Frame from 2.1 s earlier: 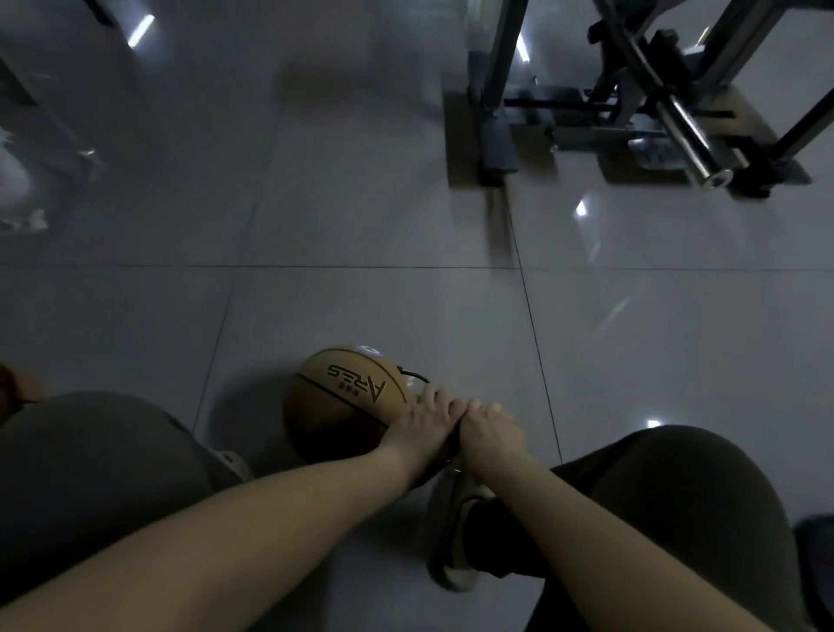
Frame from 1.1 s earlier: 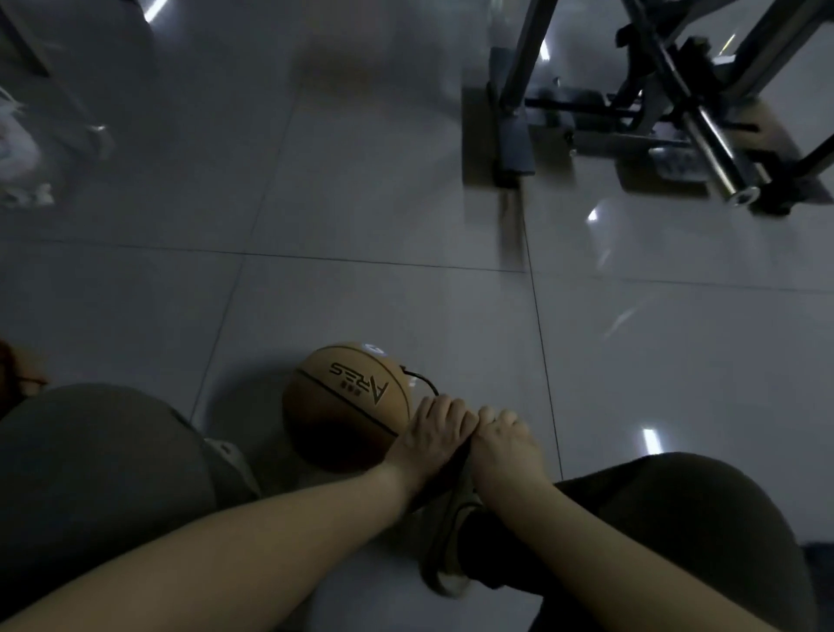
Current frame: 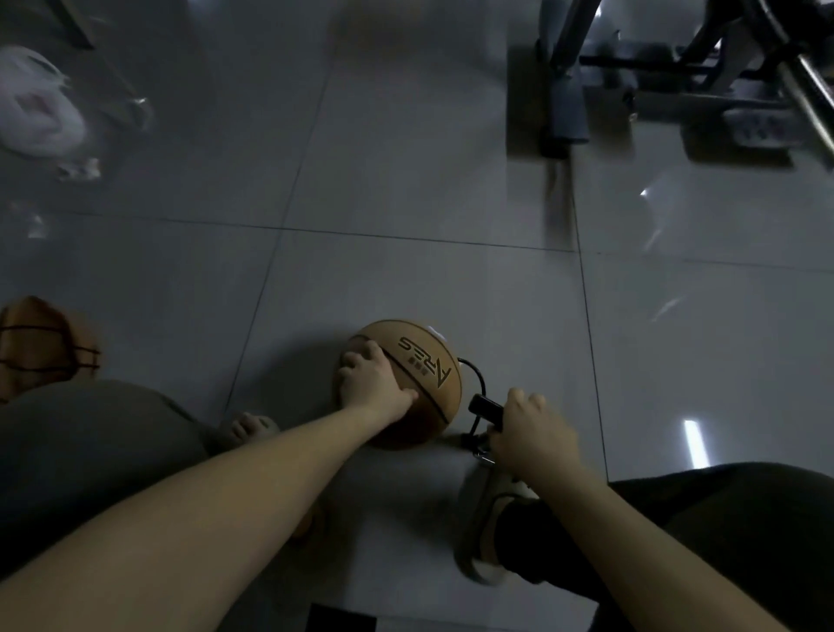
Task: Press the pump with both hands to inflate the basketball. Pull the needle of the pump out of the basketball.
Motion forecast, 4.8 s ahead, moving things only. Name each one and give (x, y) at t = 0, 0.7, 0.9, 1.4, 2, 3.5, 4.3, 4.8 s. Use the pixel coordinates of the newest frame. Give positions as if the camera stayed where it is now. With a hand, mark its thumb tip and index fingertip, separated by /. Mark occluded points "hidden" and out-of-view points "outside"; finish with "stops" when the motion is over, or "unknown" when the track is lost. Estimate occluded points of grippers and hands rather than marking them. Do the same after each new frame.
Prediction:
inflated orange basketball: (399, 383) (398, 384) (392, 408) (388, 397) (388, 397) (388, 397) (388, 397) (383, 382)
black hand pump with hose: (483, 426) (486, 421) (499, 427) (512, 424) (493, 435) (511, 429) (498, 440) (499, 427)
left hand: (415, 392)/(364, 341) (414, 391)/(367, 334) (421, 390)/(387, 332) (486, 404)/(500, 387) (488, 444)/(488, 409) (499, 403)/(514, 384) (503, 433)/(505, 408) (463, 359)/(454, 355)
right hand: (492, 421)/(507, 411) (497, 421)/(504, 398) (505, 422)/(521, 401) (543, 423)/(545, 388) (512, 444)/(516, 410) (556, 431)/(535, 403) (517, 448)/(510, 416) (519, 439)/(519, 410)

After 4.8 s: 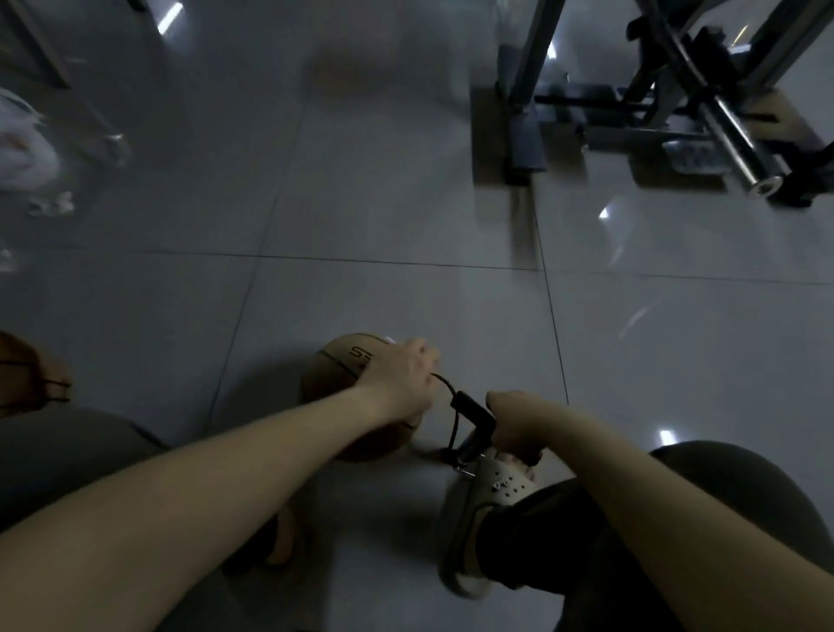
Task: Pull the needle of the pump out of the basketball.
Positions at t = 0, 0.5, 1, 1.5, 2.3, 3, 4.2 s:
inflated orange basketball: (361, 395) (349, 445) (354, 479) (354, 478) (358, 480) (337, 489) (340, 488)
black hand pump with hose: (474, 435) (483, 438) (480, 442) (478, 440) (469, 436) (467, 438) (440, 416)
left hand: (437, 371)/(429, 368) (388, 396)/(367, 376) (380, 395)/(366, 396) (387, 396)/(381, 391) (384, 396)/(371, 385) (357, 408)/(336, 408) (337, 402)/(330, 406)
right hand: (492, 443)/(491, 416) (450, 373)/(445, 376) (398, 389)/(396, 387) (373, 378)/(392, 394) (368, 381)/(385, 400) (370, 373)/(386, 374) (321, 445)/(352, 432)

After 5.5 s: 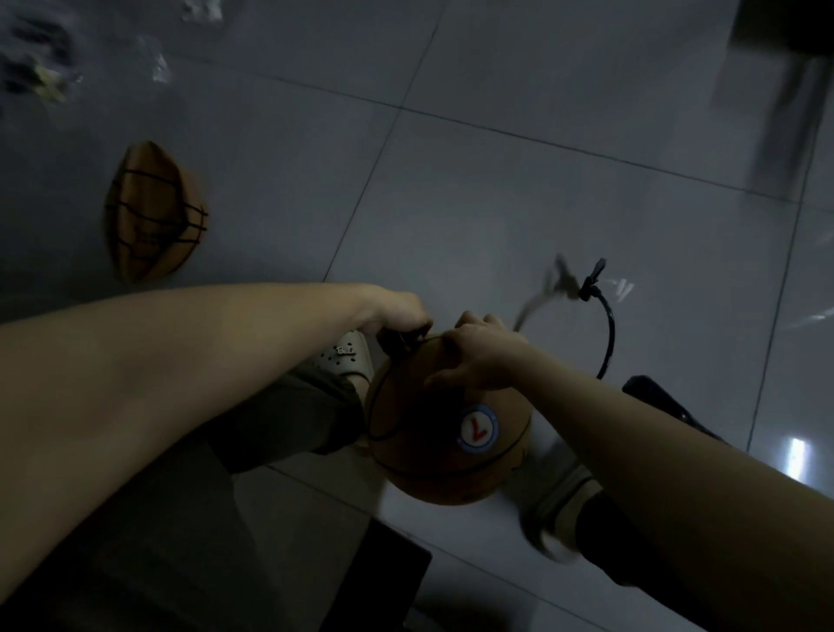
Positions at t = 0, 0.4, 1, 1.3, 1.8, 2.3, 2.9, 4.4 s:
inflated orange basketball: (448, 420) (448, 422) (456, 426) (457, 430) (454, 411) (444, 373) (483, 347) (483, 347)
black hand pump with hose: (645, 401) (645, 401) (645, 401) (645, 401) (645, 401) (645, 401) (645, 401) (671, 442)
left hand: (423, 330)/(421, 339) (429, 331)/(424, 342) (424, 338)/(419, 353) (423, 341)/(420, 356) (415, 276)/(416, 295) (462, 282)/(457, 298) (551, 256)/(535, 267) (647, 344)/(652, 333)
right hand: (426, 381)/(445, 350) (425, 381)/(448, 356) (434, 390)/(441, 346) (437, 391)/(443, 346) (453, 355)/(489, 351) (482, 329)/(500, 333) (630, 291)/(643, 274) (634, 369)/(639, 374)

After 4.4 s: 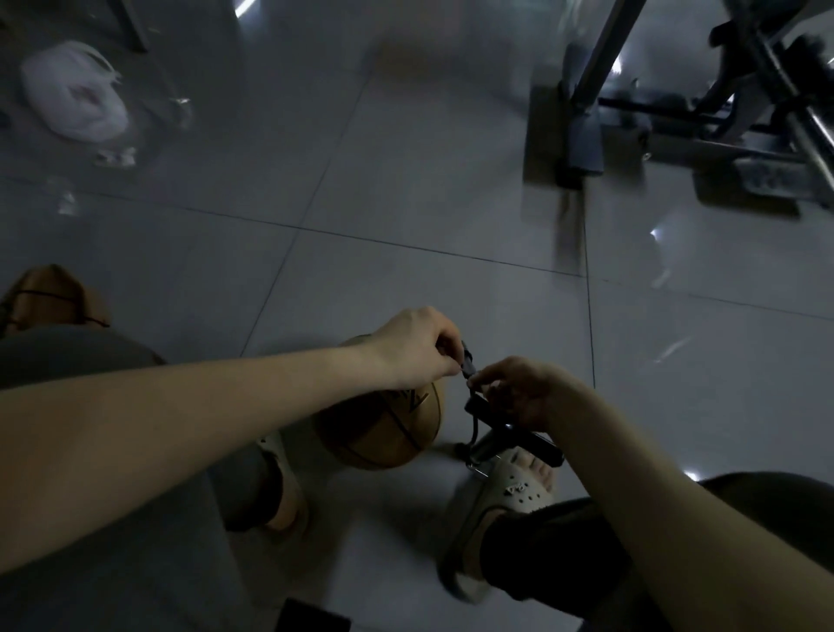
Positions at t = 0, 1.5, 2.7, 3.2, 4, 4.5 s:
left hand: (460, 362)/(464, 355) (457, 358)/(463, 364) (461, 371)/(461, 376) (460, 370)/(458, 374) (453, 341)/(451, 346) (458, 346)/(459, 352)
right hand: (467, 386)/(472, 390) (462, 377)/(467, 384) (477, 365)/(470, 366) (470, 361)/(467, 367) (464, 366)/(462, 370) (460, 364)/(459, 367)

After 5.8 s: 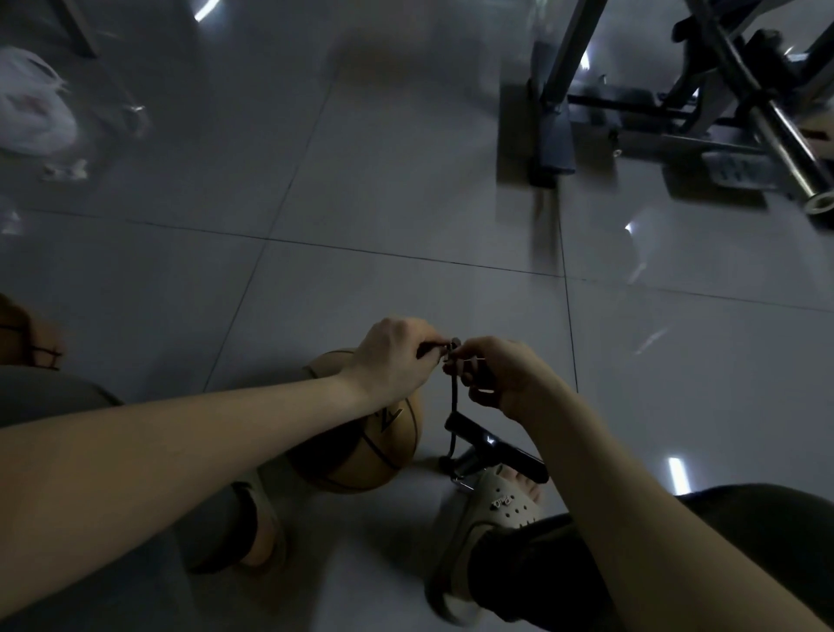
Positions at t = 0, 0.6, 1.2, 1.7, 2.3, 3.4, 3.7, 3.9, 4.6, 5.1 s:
black hand pump with hose: (485, 450) (486, 449) (485, 450) (485, 453) (482, 404) (465, 394) (456, 388) (464, 376) (445, 362) (424, 368)
left hand: (443, 341)/(453, 331) (453, 363)/(456, 342) (436, 336)/(447, 331) (475, 368)/(464, 362) (452, 340)/(431, 352) (467, 308)/(457, 323) (478, 296)/(472, 322) (447, 281)/(457, 302) (529, 281)/(515, 301) (523, 281)/(515, 308)
right hand: (457, 357)/(449, 360) (461, 361)/(457, 361) (475, 353)/(469, 354) (509, 357)/(521, 349) (507, 388)/(516, 391) (465, 350)/(477, 336) (454, 339)/(474, 320) (466, 327)/(491, 321) (541, 243)/(538, 285) (522, 259)/(518, 296)

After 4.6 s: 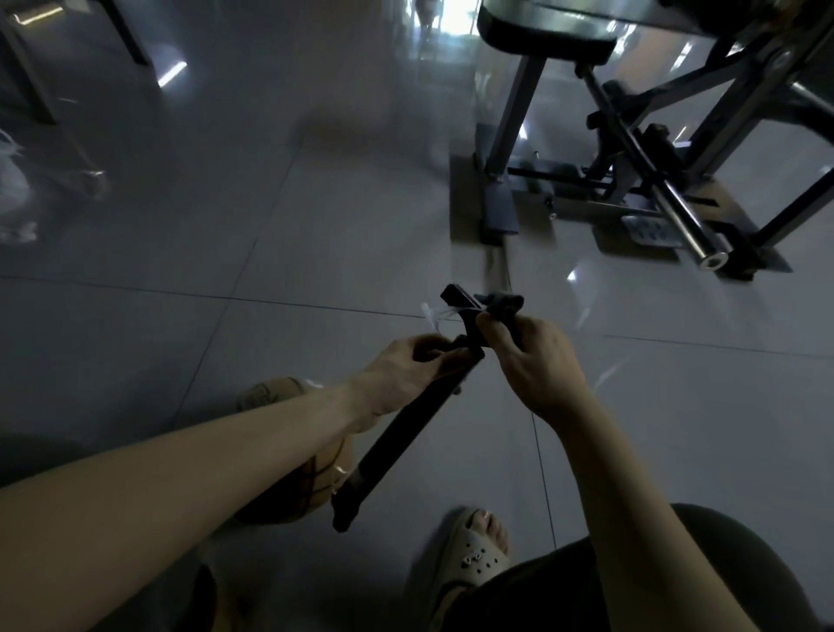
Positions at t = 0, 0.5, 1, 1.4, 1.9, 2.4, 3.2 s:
inflated orange basketball: (287, 450) (287, 450) (287, 450) (287, 450) (287, 450) (185, 410) (251, 369)
black hand pump with hose: (408, 421) (389, 428) (387, 415) (396, 396) (391, 437) (400, 445) (380, 437)
left hand: (477, 345)/(468, 360) (472, 344)/(468, 366) (427, 294)/(433, 329) (409, 338)/(405, 351) (371, 406)/(360, 405) (248, 416)/(201, 382) (304, 411)/(270, 363)
right hand: (485, 311)/(487, 344) (471, 324)/(471, 355) (456, 329)/(450, 350) (390, 383)/(386, 394) (382, 450)/(392, 444) (397, 465)/(404, 463) (325, 416)/(344, 396)

